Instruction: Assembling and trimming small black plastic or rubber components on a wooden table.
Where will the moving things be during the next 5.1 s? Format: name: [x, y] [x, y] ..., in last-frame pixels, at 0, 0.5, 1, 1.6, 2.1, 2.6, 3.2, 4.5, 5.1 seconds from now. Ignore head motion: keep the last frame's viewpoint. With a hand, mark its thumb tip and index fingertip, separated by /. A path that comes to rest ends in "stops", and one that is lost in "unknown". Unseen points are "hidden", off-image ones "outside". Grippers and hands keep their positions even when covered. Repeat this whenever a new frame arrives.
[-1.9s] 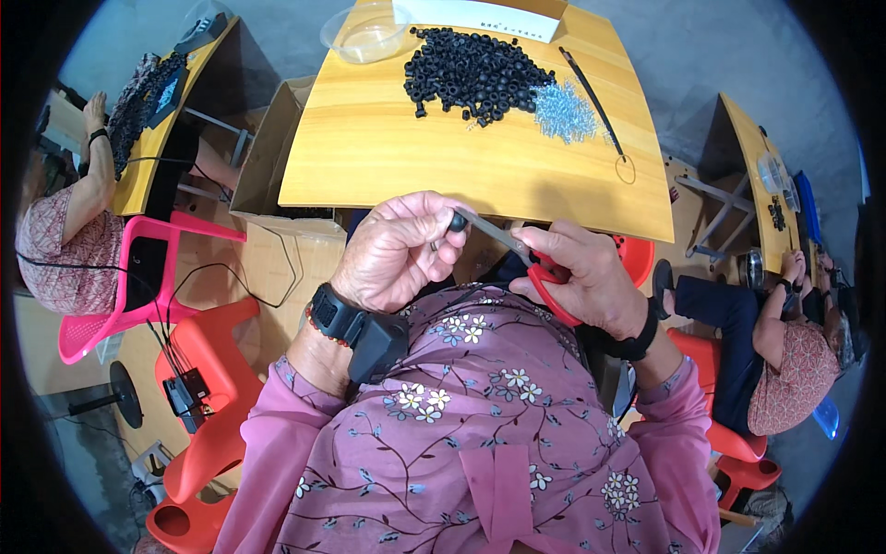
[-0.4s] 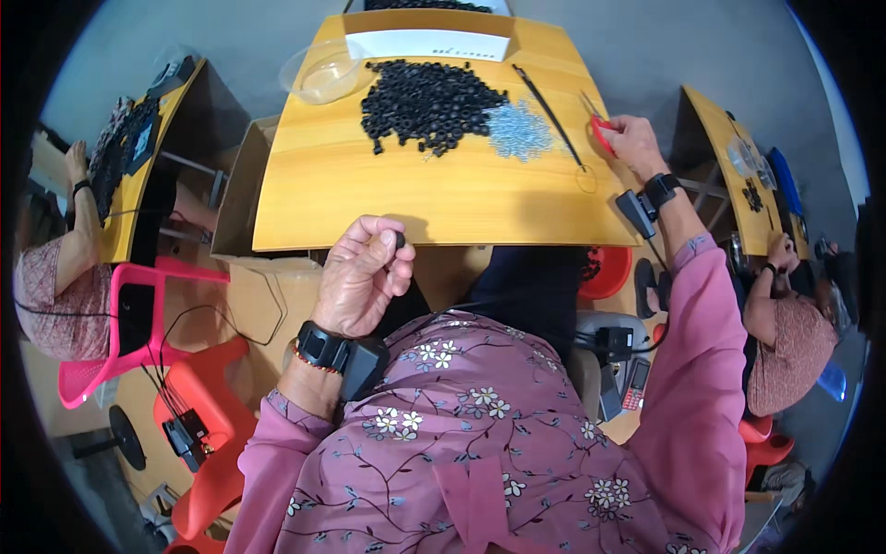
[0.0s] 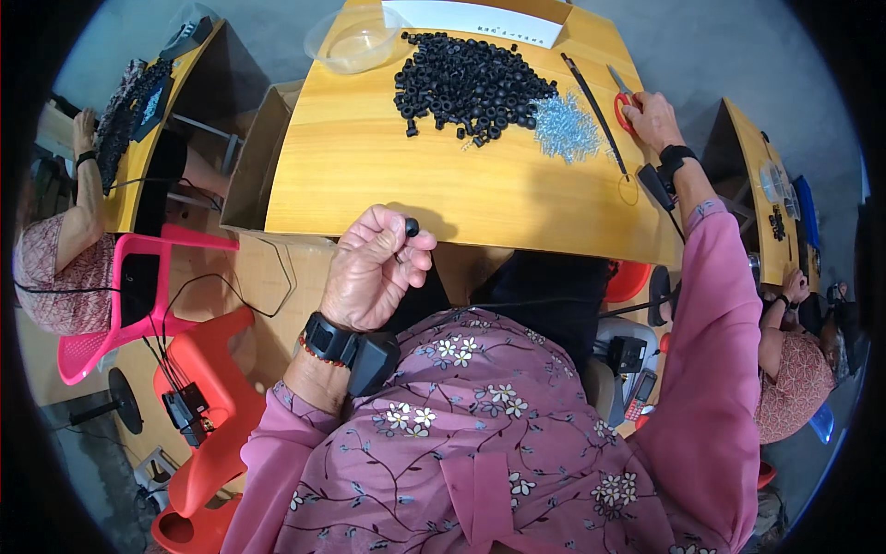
small black plastic cap: [411, 227] [415, 226] [434, 211] [419, 205] [441, 218] [438, 215] [438, 221] [428, 213] [436, 218]
tiny black plastic insert: hidden hidden hidden hidden hidden hidden hidden [479, 167] [451, 206]
left hand: [395, 221]/[401, 225] [397, 219]/[415, 211] [422, 211]/[438, 199] [406, 207]/[417, 192] [425, 221]/[436, 208] [423, 217]/[435, 207] [424, 222]/[435, 209] [416, 216]/[428, 202] [422, 219]/[437, 206]
right hand: [627, 106]/[635, 103] [634, 109]/[635, 105] [524, 134]/[516, 121] [470, 145]/[469, 140] [467, 212]/[457, 204] [462, 222]/[446, 202] [472, 213]/[461, 203] [490, 166]/[492, 162] [463, 214]/[456, 196]

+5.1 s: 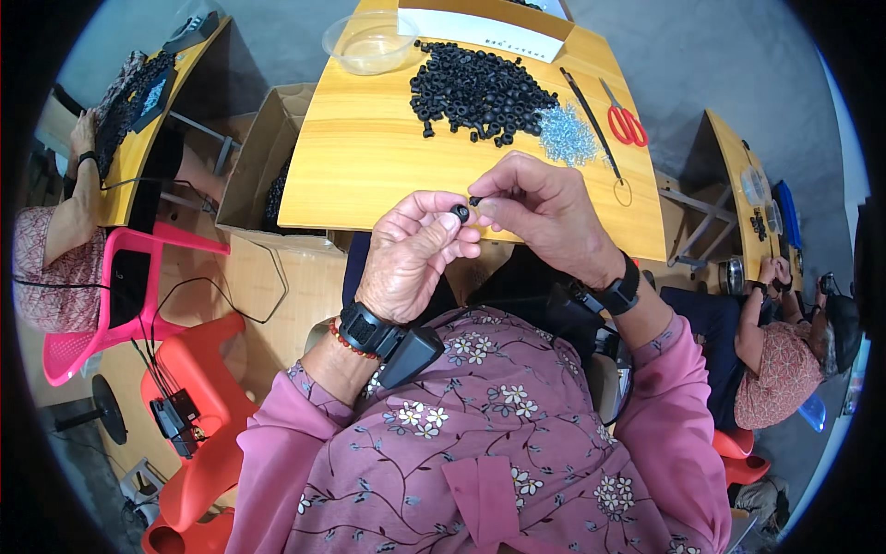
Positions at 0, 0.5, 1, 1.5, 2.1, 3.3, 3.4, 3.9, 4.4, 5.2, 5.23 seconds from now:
left hand: [447, 212]/[460, 201] [443, 214]/[458, 203] [443, 214]/[455, 200] [445, 213]/[457, 198] [451, 214]/[456, 201] [463, 224]/[463, 215] [463, 222]/[463, 215] [460, 221]/[462, 209] [462, 223]/[460, 211] [453, 218]/[462, 209] [452, 217]/[462, 210]
right hand: [486, 208]/[480, 192] [486, 210]/[481, 197] [483, 210]/[477, 196] [484, 209]/[480, 198] [481, 212]/[481, 205] [485, 222]/[494, 219] [486, 222]/[489, 218] [485, 221]/[494, 215] [479, 222]/[481, 222] [471, 241]/[464, 219] [469, 245]/[461, 221]

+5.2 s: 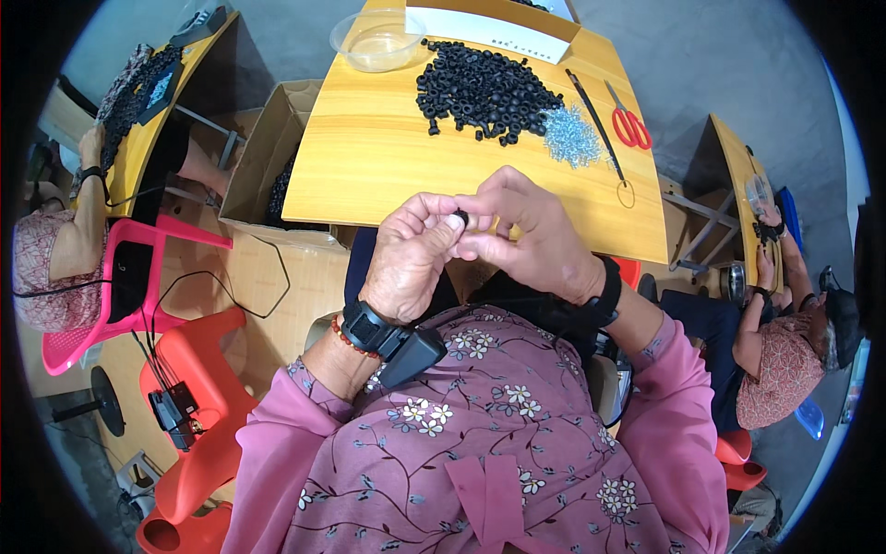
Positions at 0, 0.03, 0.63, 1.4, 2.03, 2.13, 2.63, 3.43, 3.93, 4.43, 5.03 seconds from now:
right hand: [475, 237]/[468, 215] [473, 241]/[466, 217] [466, 231]/[477, 214] [462, 231]/[464, 207] [470, 223]/[468, 197] [471, 222]/[467, 197] [474, 225]/[468, 199] [463, 231]/[464, 210] [469, 231]/[481, 210] [473, 232]/[477, 211] [482, 219]/[471, 198]

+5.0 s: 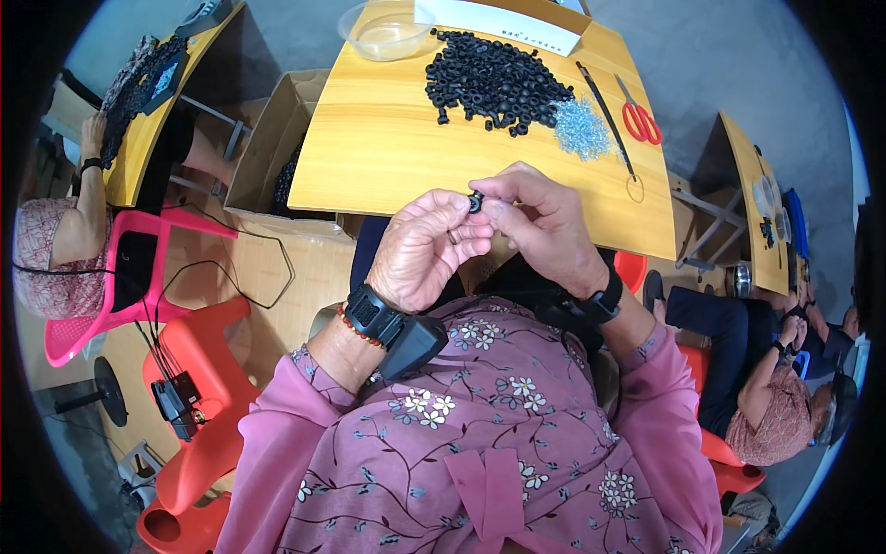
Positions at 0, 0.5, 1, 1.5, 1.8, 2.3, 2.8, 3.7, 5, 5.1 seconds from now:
small black plastic cap: [473, 204] [480, 207] [473, 207] [472, 204] [479, 208] [483, 219] [483, 219] hidden hidden hidden
small black plastic cap: hidden hidden hidden hidden hidden hidden hidden [519, 129] [508, 199] [508, 199]
left hand: [449, 199]/[465, 204] [469, 202]/[475, 208] [450, 201]/[463, 208] [447, 199]/[464, 201] [456, 204]/[473, 208] [464, 210]/[481, 214] [465, 215]/[479, 217] [232, 134]/[239, 133] [507, 206]/[503, 199] [506, 207]/[503, 201]
right hand: [490, 209]/[479, 188] [495, 204]/[485, 200] [502, 209]/[488, 201] [485, 216]/[482, 194] [480, 225]/[486, 207] [486, 235]/[503, 221] [489, 237]/[497, 220] [533, 138]/[526, 127] [523, 200]/[518, 208] [523, 202]/[518, 209]

